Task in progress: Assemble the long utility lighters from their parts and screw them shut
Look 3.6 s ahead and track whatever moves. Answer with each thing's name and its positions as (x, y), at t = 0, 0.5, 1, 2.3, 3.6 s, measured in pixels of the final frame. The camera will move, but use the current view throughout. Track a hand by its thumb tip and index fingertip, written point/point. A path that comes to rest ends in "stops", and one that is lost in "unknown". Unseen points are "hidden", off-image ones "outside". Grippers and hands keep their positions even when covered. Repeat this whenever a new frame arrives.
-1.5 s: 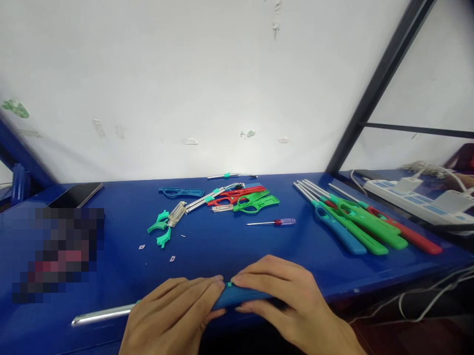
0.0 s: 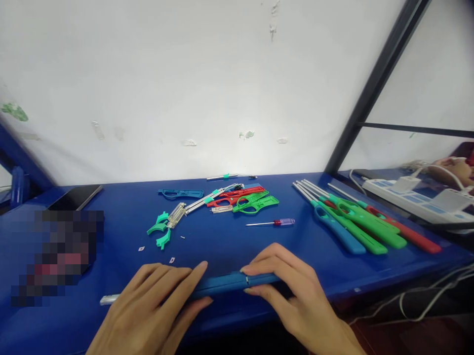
blue long utility lighter: (213, 286) (210, 277) (211, 289) (236, 269) (258, 231)
left hand: (200, 297)/(207, 266) (184, 296)/(196, 258) (191, 302)/(200, 281) (185, 277)/(210, 252) (190, 295)/(211, 285)
right hand: (250, 282)/(242, 275) (255, 270)/(252, 268) (251, 285)/(249, 275) unknown

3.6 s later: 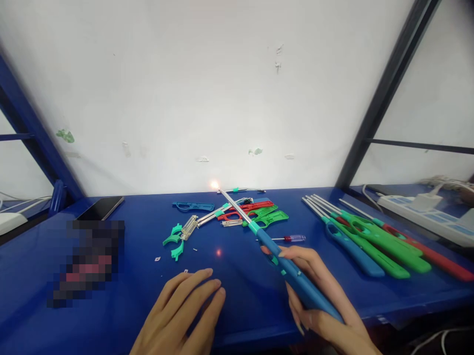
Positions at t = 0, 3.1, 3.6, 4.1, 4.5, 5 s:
blue long utility lighter: (269, 246) (222, 246) (215, 266) (214, 272) (233, 253) (223, 271)
right hand: (299, 311)/(282, 257) (249, 272)/(237, 244) (241, 283)/(230, 266) (231, 287)/(238, 316) (253, 262)/(246, 288) (251, 273)/(245, 299)

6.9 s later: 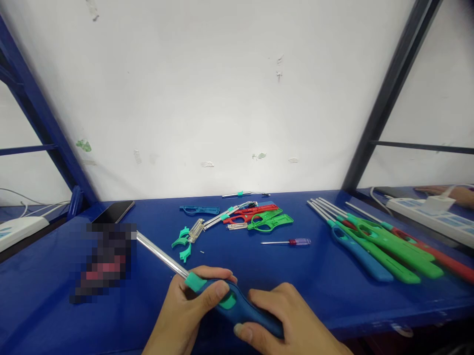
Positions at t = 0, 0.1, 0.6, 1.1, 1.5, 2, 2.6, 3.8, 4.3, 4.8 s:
blue long utility lighter: (223, 296) (223, 296) (222, 296) (225, 287) (223, 282) (242, 290) (238, 288) (223, 295) (219, 308) (222, 307)
tiny silver screw: (202, 251) (202, 251) (202, 251) (202, 251) (202, 251) (202, 251) hidden hidden (263, 278) (265, 280)
left hand: (230, 277)/(226, 277) (230, 278)/(224, 279) (227, 276)/(223, 276) (208, 262)/(220, 272) (211, 265)/(223, 261) unknown
right hand: (236, 325)/(249, 331) (236, 323)/(250, 334) (239, 320)/(250, 337) (248, 305)/(247, 309) (262, 287)/(251, 288) (271, 286)/(261, 276) (306, 242)/(299, 239) (257, 305)/(244, 289) (310, 246)/(307, 236) (295, 253)/(285, 246)

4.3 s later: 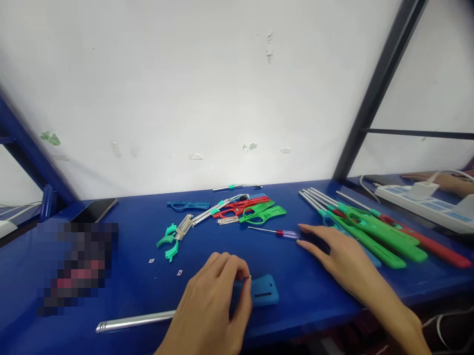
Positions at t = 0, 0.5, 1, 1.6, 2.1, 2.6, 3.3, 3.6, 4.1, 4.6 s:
small screwdriver with purple and red handle: (278, 233) (278, 243) (298, 267) (301, 263) (304, 263) (313, 285) (301, 284) (299, 278) (294, 267) (290, 266)
left hand: (240, 277)/(247, 285) (244, 279)/(252, 286) (240, 273)/(249, 279) (244, 274)/(253, 279) (244, 277)/(255, 282) (262, 286)/(273, 293) (265, 294)/(273, 283) (256, 286)/(274, 284) (253, 287)/(268, 287) (254, 282)/(269, 282)
right hand: (301, 237)/(298, 227) (286, 245)/(276, 238) (310, 261)/(312, 266) (314, 257)/(315, 265) (318, 259)/(320, 260) (316, 306)/(304, 295) (296, 305)/(289, 306) (300, 301)/(291, 297) (292, 281)/(287, 280) (286, 275)/(282, 269)

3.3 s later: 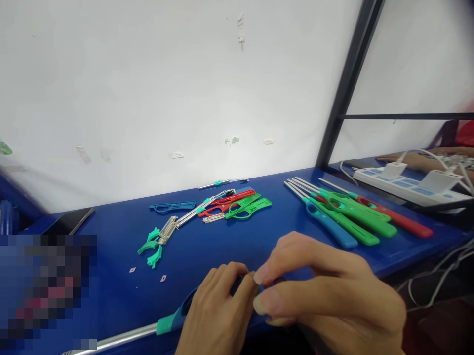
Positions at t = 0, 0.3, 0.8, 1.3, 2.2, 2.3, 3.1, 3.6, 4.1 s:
small screwdriver with purple and red handle: (264, 287) (261, 280) (259, 268) (257, 267) (255, 244) (253, 240) (247, 258) (248, 263) (251, 266)
left hand: (251, 289)/(259, 276) (240, 283)/(259, 278) (239, 284)/(254, 282) (238, 279)/(254, 277) (245, 287)/(255, 279) stops
right hand: (267, 304)/(255, 310) (270, 300)/(257, 300) (265, 279)/(255, 281) (261, 272)/(252, 270) (248, 235)/(237, 219) (246, 231)/(233, 214) (248, 255)/(234, 243) (250, 261)/(230, 254) (247, 267)/(228, 252)

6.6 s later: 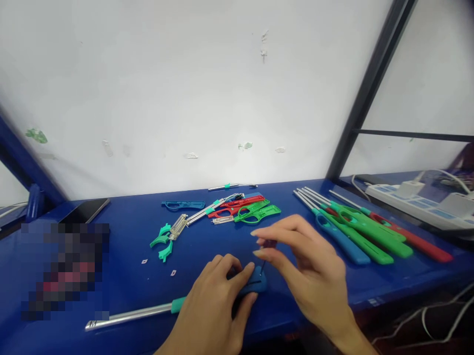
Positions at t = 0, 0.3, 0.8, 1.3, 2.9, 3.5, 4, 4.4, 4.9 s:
blue long utility lighter: (204, 297) (204, 296) (204, 297) (205, 296) (311, 224) (307, 230) (304, 225) stops
small screwdriver with purple and red handle: (266, 252) (266, 255) (268, 250) (272, 252) (272, 234) stops
left hand: (247, 290)/(257, 267) (249, 292)/(259, 272) (248, 292)/(258, 269) (248, 291)/(258, 269) (254, 299)/(274, 288) (248, 288)/(255, 269) stops
right hand: (264, 246)/(254, 234) (261, 252)/(255, 242) (272, 243)/(253, 229) (273, 243)/(257, 226) (316, 221)/(310, 219) (287, 204)/(283, 202) (250, 209)/(247, 202) (254, 210)/(250, 202) (257, 207)/(255, 200)

